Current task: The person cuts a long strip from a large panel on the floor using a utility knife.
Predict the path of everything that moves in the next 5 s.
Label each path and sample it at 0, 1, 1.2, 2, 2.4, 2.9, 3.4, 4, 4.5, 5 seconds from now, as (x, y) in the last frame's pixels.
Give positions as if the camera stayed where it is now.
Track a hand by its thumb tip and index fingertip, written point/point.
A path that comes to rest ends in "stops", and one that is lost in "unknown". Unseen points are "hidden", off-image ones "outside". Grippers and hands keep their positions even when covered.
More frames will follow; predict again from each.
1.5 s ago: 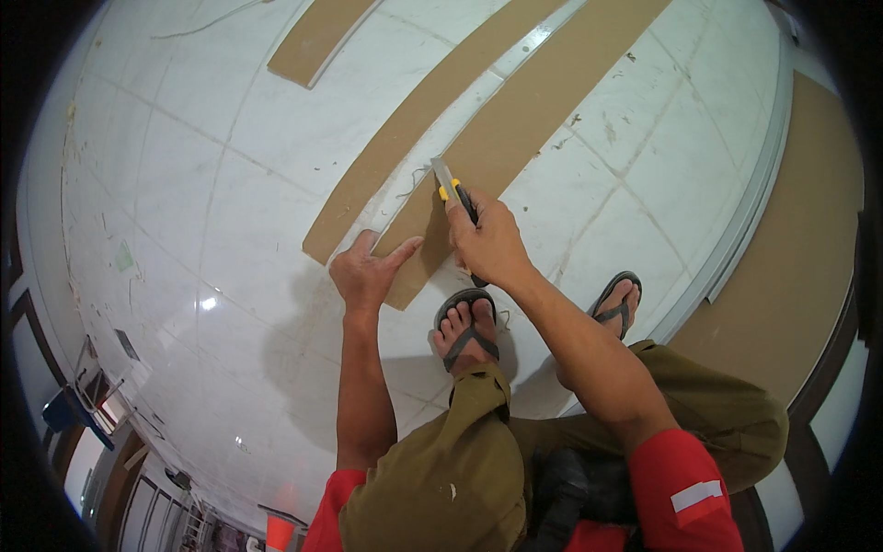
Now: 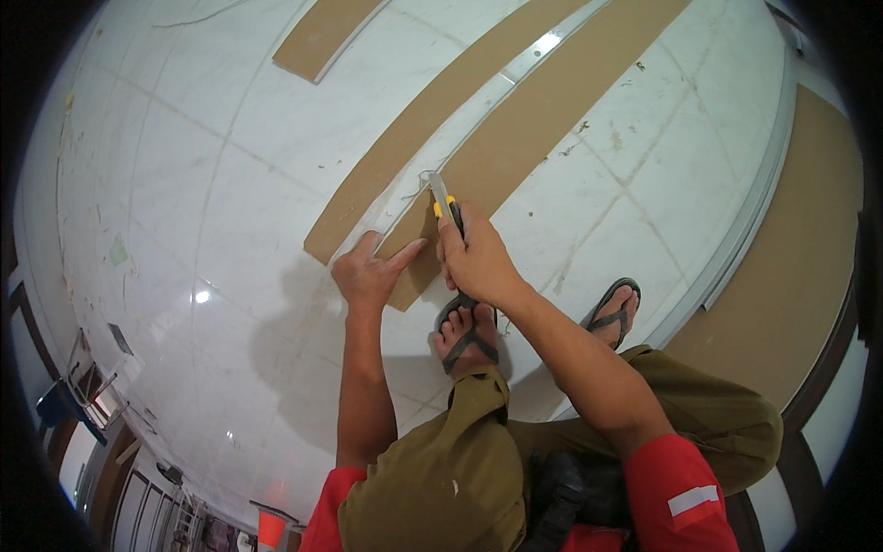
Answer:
yellow and black utility knife: (448, 211) (441, 215) (431, 232) (419, 196) (423, 169) (417, 200) (436, 130) (426, 170) (441, 155) (639, 150)
long wide drywall strip: (527, 124) (530, 124) (528, 123) (537, 112) (538, 111) (537, 113) (538, 113) (537, 112) (537, 110) (561, 121)
left hand: (422, 241)/(381, 255) (415, 245)/(384, 243) (413, 244)/(385, 242) (419, 242)/(383, 249) (419, 241)/(383, 247) (420, 242)/(384, 251) (421, 241)/(382, 252) (419, 243)/(383, 247) (420, 244)/(384, 243) (432, 272)/(411, 275)
right hand: (442, 220)/(446, 230) (434, 229)/(440, 236) (427, 244)/(435, 248) (433, 202)/(428, 187) (433, 181)/(433, 170) (438, 198)/(432, 189) (433, 150)/(438, 140) (428, 189)/(429, 174) (429, 180)/(435, 166) (616, 118)/(622, 140)

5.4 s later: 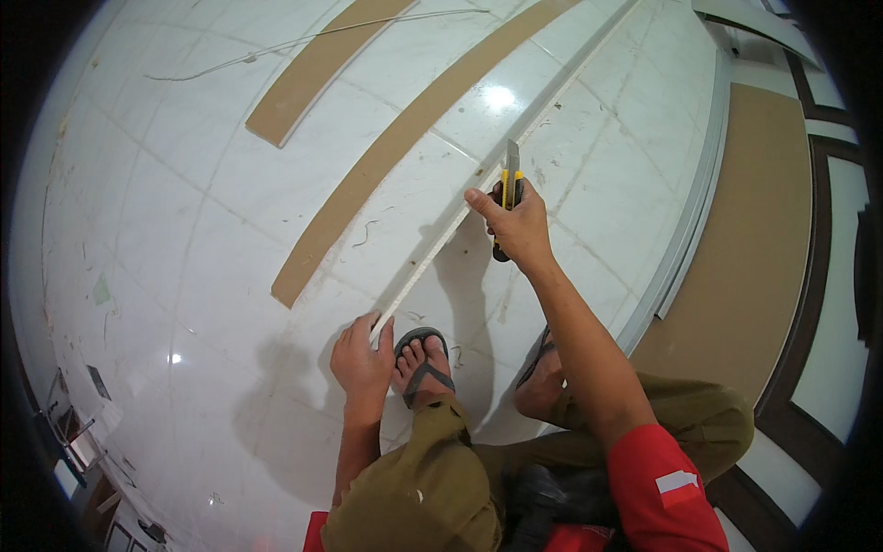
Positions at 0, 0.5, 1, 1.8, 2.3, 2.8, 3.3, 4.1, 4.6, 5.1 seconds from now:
yellow and black utility knife: (509, 196) (490, 213) (495, 169) (461, 211) (424, 261) (396, 288) (388, 295) (458, 201) (469, 199) (425, 248)
long wide drywall strip: (490, 182) (476, 145) (467, 138) (463, 150) (456, 153) (457, 154) (454, 152) (491, 115) (467, 146) (444, 188)
left hand: (389, 319)/(377, 312) (355, 296)/(350, 275) (345, 288)/(342, 273) (351, 288)/(349, 271) (349, 286)/(345, 271) (350, 291)/(345, 274) (347, 290)/(342, 275) (345, 295)/(341, 280) (315, 366)/(310, 351) (299, 402)/(295, 389)
right hand: (467, 195)/(498, 200) (486, 196)/(478, 206) (490, 183)/(494, 145) (458, 223)/(448, 172) (429, 273)/(404, 227) (411, 294)/(386, 246) (407, 304)/(378, 262) (461, 222)/(432, 188) (478, 216)/(460, 195) (431, 266)/(435, 252)

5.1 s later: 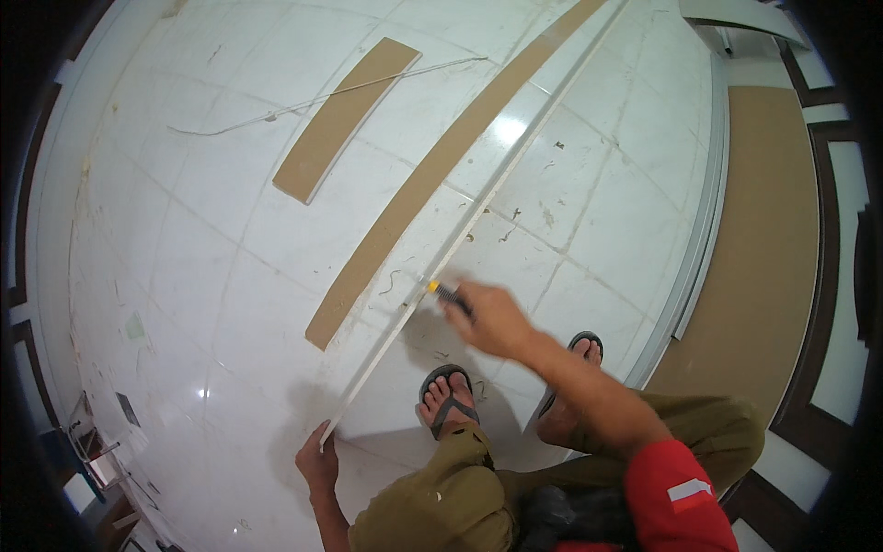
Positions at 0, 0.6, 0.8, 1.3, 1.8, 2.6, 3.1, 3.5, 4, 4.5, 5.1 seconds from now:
yellow and black utility knife: (444, 293) (444, 321) (497, 263) (471, 288) (442, 318) (478, 251) (460, 299) (482, 273) (524, 240) (541, 207) (538, 213)
long wide drywall strip: (461, 232) (463, 239) (462, 238) (461, 238) (462, 236) (490, 191) (479, 215) (472, 223) (481, 231) (485, 225) (481, 234)
left hand: (330, 435)/(326, 423) (333, 435)/(329, 421) (332, 434)/(327, 421) (332, 436)/(328, 422) (331, 435)/(327, 422) (423, 295)/(424, 263) (377, 377)/(378, 349) (387, 369)/(383, 345) (421, 338)/(417, 314) stops
right hand: (450, 309)/(454, 295) (451, 338)/(459, 324) (489, 283)/(501, 279) (474, 301)/(487, 292) (450, 333)/(458, 318) (478, 264)/(492, 262) (456, 310)/(475, 300) (475, 282)/(484, 276) (513, 244)/(528, 243) (530, 206)/(537, 204) (521, 215)/(530, 217)

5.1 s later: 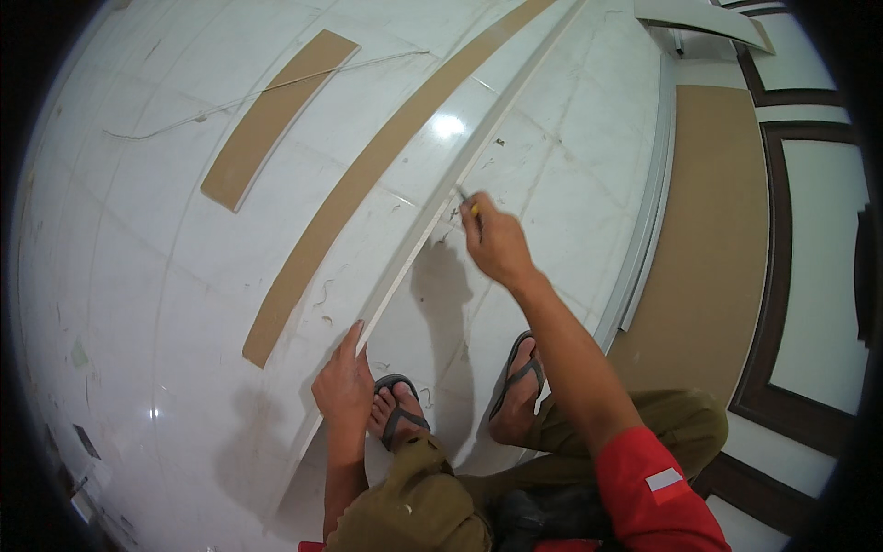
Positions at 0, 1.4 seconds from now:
yellow and black utility knife: (476, 214) (440, 261)
long wide drywall strip: (417, 237) (404, 260)
right hand: (459, 216)/(468, 218) (427, 266)/(439, 262)

